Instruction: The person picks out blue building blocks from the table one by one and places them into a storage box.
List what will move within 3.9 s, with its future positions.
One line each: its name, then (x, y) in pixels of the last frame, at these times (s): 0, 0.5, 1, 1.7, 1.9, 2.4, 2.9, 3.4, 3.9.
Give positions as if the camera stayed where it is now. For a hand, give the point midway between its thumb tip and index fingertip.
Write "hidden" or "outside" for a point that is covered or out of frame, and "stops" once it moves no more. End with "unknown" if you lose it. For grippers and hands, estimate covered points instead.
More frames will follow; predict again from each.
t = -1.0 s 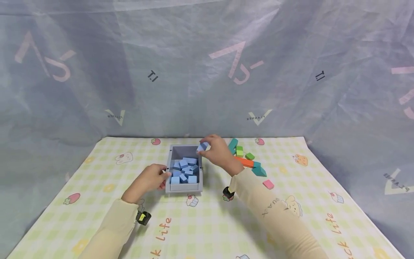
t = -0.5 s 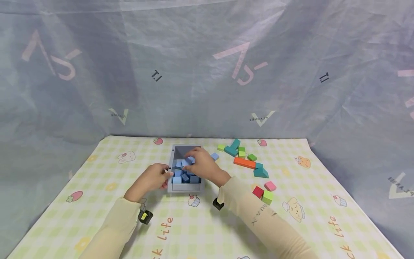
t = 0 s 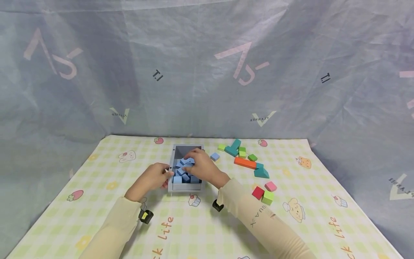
right hand: (183, 165) (190, 155) (202, 146) (219, 151) (218, 154) (215, 159) (213, 160) (216, 159) (223, 154)

